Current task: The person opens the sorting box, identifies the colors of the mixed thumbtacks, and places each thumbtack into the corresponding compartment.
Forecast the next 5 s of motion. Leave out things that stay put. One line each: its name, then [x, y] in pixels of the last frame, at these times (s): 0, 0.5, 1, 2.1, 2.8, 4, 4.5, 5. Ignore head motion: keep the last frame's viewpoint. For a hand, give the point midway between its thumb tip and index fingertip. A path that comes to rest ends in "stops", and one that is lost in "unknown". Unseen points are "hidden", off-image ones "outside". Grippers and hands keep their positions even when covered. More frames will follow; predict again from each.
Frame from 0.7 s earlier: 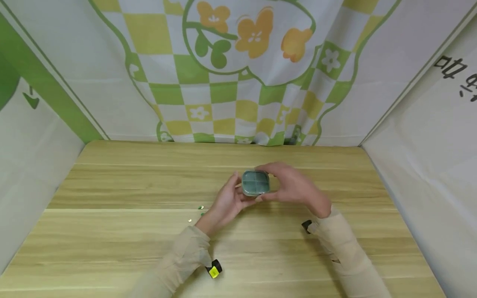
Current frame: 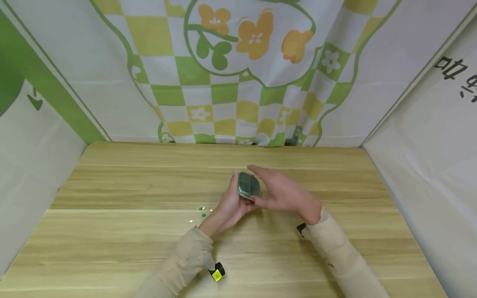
left hand: [238, 172] [239, 174] [241, 175] [240, 174] [236, 173] [219, 180] [205, 183] [204, 196]
right hand: [243, 182] [243, 184] [241, 187] [259, 173] [250, 176] [248, 192] stops

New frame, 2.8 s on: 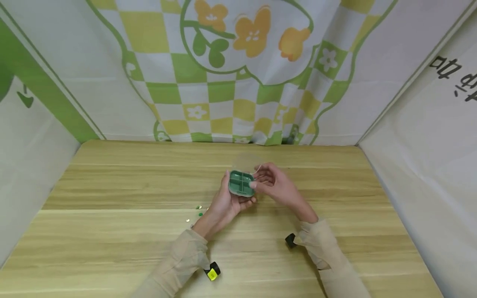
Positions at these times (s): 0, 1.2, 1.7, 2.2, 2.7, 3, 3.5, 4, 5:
green four-compartment sorting box with clear lid: [241, 184] [247, 193] [246, 192] stops
left hand: [233, 172] [216, 179] [202, 182] [200, 195] [193, 201] [193, 206] [193, 207] [192, 208] [197, 203]
right hand: [247, 175] [245, 191] stops

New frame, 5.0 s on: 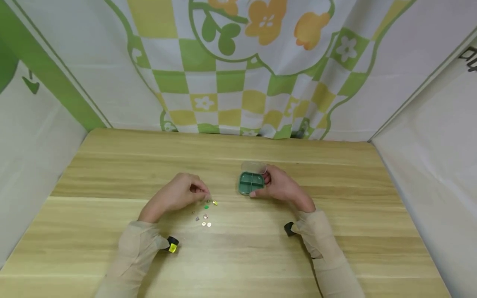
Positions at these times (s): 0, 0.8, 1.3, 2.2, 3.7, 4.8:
green thumbtack: [208, 197] [218, 191] [228, 189] [236, 183] [245, 176] hidden
left hand: [203, 195] [212, 191] [222, 187] [231, 182] [239, 176] [233, 175]

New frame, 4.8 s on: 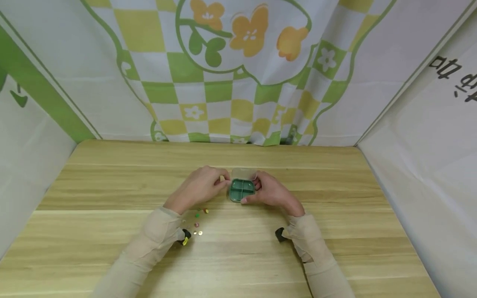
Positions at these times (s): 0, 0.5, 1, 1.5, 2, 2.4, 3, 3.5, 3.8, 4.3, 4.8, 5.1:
green and gold thumbtack: [200, 210] [200, 210] [200, 210] [200, 210] [200, 210] [200, 209] [200, 209] [201, 207] [205, 205] [214, 196] [223, 190] [231, 186]
left hand: [224, 183] [210, 192] [199, 200] [194, 208] [194, 208] [194, 207] [194, 206] [195, 205] [198, 203] [208, 196] [217, 190] [225, 185]

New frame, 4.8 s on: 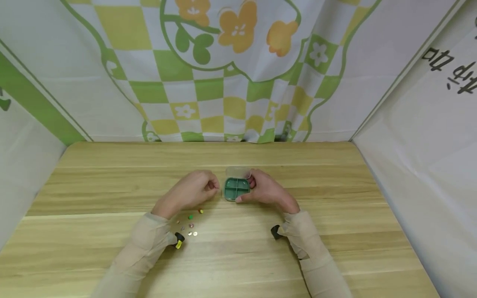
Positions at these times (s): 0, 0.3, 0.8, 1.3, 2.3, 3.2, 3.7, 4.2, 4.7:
green and gold thumbtack: [218, 190] [225, 185] [230, 183] [232, 184] [232, 182] hidden hidden hidden hidden
left hand: [211, 189] [219, 184] [224, 182] [225, 183] [226, 181] [206, 193] [195, 204] [189, 216] [187, 217]

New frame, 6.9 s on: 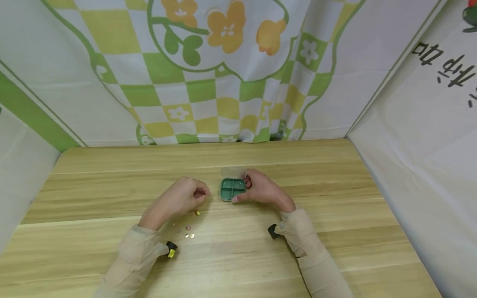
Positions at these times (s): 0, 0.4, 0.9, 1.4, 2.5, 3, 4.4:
bright green thumbtack: [208, 195] [216, 188] [224, 183] stops
left hand: [202, 195] [210, 189] [217, 185] [217, 184] [222, 180] [221, 180] [194, 207]

